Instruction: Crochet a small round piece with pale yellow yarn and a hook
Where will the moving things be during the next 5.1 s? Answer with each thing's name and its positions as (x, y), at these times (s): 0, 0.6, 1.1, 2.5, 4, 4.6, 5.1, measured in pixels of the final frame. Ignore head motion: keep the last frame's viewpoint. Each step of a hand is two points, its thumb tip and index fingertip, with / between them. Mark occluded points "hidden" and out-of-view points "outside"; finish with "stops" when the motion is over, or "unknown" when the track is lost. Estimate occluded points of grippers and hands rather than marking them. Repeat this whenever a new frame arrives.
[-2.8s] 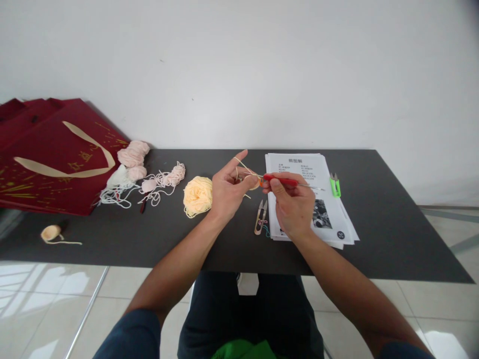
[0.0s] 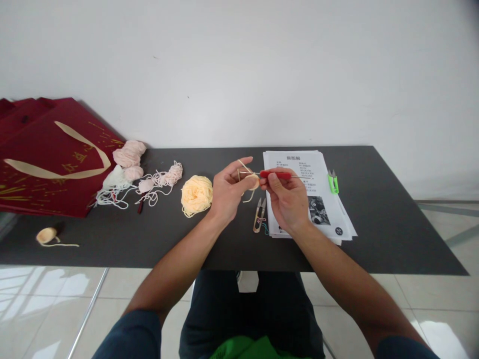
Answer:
small pale yellow crochet piece with orange marker: (253, 182) (256, 180) (251, 177) (245, 181) (249, 180) (243, 185) (249, 182)
left hand: (259, 178)/(252, 159) (261, 177)/(253, 156) (254, 174)/(245, 155) (247, 176)/(239, 162) (252, 179)/(241, 156) (245, 181)/(240, 156) (251, 180)/(247, 168)
right hand: (269, 173)/(271, 172) (269, 170)/(271, 170) (262, 166)/(266, 168) (271, 177)/(279, 173) (266, 178)/(271, 174) (268, 179)/(276, 177) (267, 174)/(271, 174)

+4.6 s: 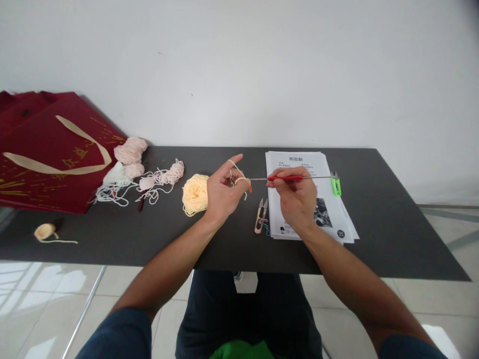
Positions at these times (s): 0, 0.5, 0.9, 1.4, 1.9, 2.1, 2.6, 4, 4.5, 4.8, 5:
red-handled crochet hook: (286, 177) (276, 175) (273, 174) (272, 192) (272, 184) (274, 177) (279, 176) (288, 179) stops
left hand: (248, 180)/(243, 155) (254, 179)/(250, 168) (253, 176)/(248, 162) (251, 173)/(240, 154) (249, 173)/(241, 155) (252, 177)/(242, 154) (252, 180)/(245, 156) (247, 177)/(241, 157) (247, 176)/(242, 171) stops
right hand: (271, 179)/(280, 177) (270, 174)/(274, 174) (269, 173)/(270, 173) (260, 190)/(259, 183) (260, 186)/(264, 178) (267, 178)/(271, 174) (270, 178)/(275, 176) (276, 180)/(283, 177) stops

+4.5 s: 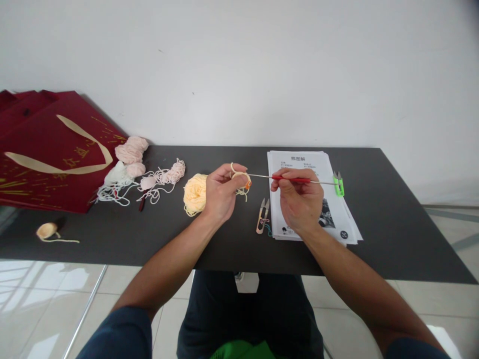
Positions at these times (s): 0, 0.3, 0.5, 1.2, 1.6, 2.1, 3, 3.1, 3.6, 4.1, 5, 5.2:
red-handled crochet hook: (291, 179) (291, 180) (291, 180) (290, 181) (290, 181) (280, 178) (284, 178) (282, 177) (289, 180) (281, 193) (277, 181) (283, 175)
left hand: (250, 176)/(244, 171) (251, 177)/(244, 173) (250, 177)/(244, 173) (250, 178)/(244, 174) (250, 178)/(245, 174) (253, 177)/(238, 151) (253, 176)/(229, 146) (252, 176)/(229, 146) (253, 176)/(233, 148) (248, 173)/(230, 151) (250, 173)/(237, 152) (254, 178)/(238, 151)
right hand: (279, 180)/(285, 178) (278, 181)/(285, 178) (278, 182)/(285, 178) (276, 184)/(285, 180) (275, 185)/(284, 180) (272, 178)/(276, 175) (275, 179)/(280, 176) (275, 177)/(279, 174) (275, 182)/(283, 179) (268, 191)/(270, 187) (268, 183)/(270, 175) (275, 177)/(278, 174)

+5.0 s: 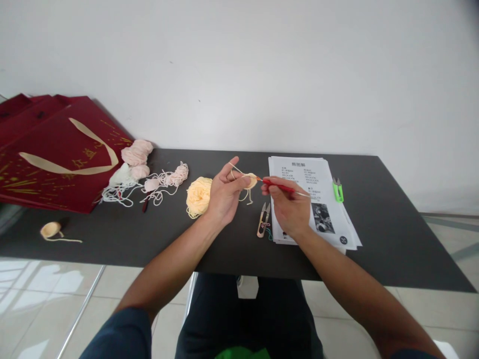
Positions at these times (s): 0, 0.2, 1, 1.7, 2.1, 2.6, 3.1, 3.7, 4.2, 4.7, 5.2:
red-handled crochet hook: (278, 185) (284, 180) (295, 183) (279, 182) (278, 190) (276, 188) (283, 183) (291, 184) (285, 182) (274, 184) (277, 183)
small pale yellow crochet piece with orange marker: (251, 181) (253, 185) (251, 190) (252, 186) (253, 185) (253, 185) (254, 190) (246, 189) (244, 190) (253, 188) (253, 189)
left hand: (252, 177)/(240, 157) (257, 182)/(241, 156) (254, 185)/(245, 158) (256, 180)/(244, 158) (257, 181)/(239, 154) (256, 179)/(244, 157) (259, 186)/(247, 158) (251, 186)/(245, 156) (248, 189)/(252, 167) (258, 184)/(242, 155) (256, 186)/(247, 162)
right hand: (270, 187)/(271, 180) (276, 182)/(280, 179) (284, 183)/(289, 182) (274, 179)/(276, 178) (269, 189)/(268, 182) (269, 190)/(270, 183) (278, 182)/(282, 180) (282, 184)/(286, 182) (281, 182)/(284, 181) (271, 182)/(270, 180) (273, 182)/(274, 181)

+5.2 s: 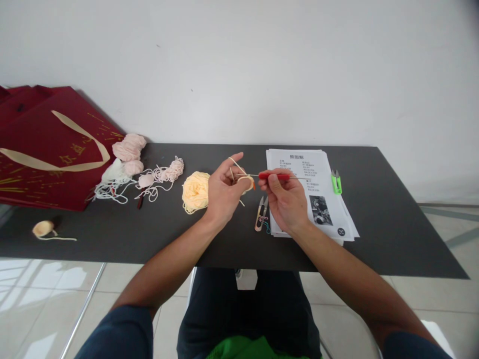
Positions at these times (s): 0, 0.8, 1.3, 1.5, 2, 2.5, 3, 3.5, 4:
red-handled crochet hook: (274, 176) (286, 177) (286, 185) (280, 192) (275, 193) (272, 191) (273, 187) (284, 184) (289, 175)
small pale yellow crochet piece with orange marker: (249, 182) (247, 180) (246, 179) (245, 176) (243, 174) (245, 171) (249, 173) (247, 180) (245, 184)
left hand: (253, 179)/(243, 154) (251, 176)/(239, 154) (248, 175)/(236, 157) (245, 173)/(232, 158) (242, 171)/(231, 157) (244, 168)/(230, 156) (248, 170)/(238, 150) (249, 175)/(237, 153) (248, 178)/(242, 154)
right hand: (270, 174)/(271, 174) (277, 175)/(282, 175) (274, 182)/(277, 182) (269, 188)/(269, 186) (262, 196)/(259, 190) (262, 189)/(260, 181) (262, 188)/(264, 181) (271, 182)/(273, 183) (281, 174)/(285, 174)

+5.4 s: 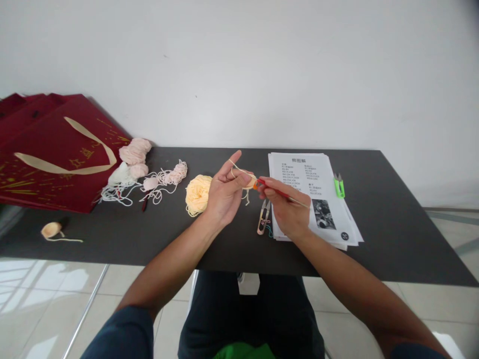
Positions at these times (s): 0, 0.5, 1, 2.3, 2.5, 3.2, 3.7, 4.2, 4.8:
red-handled crochet hook: (274, 189) (284, 178) (291, 180) (276, 179) (277, 179) (288, 180) (291, 181) (285, 190) (272, 197)
left hand: (252, 174)/(241, 153) (256, 181)/(246, 157) (250, 182)/(246, 157) (261, 182)/(254, 164) (260, 184)/(253, 163) (256, 181)/(246, 158) (254, 178)/(243, 159) (250, 177)/(240, 164) (250, 174)/(237, 158)
right hand: (264, 191)/(266, 182) (278, 179)/(282, 176) (283, 180)/(289, 178) (273, 176)/(273, 176) (273, 176)/(272, 176) (280, 178)/(285, 179) (282, 179)/(287, 179) (275, 188)/(278, 186) (263, 198)/(261, 191)

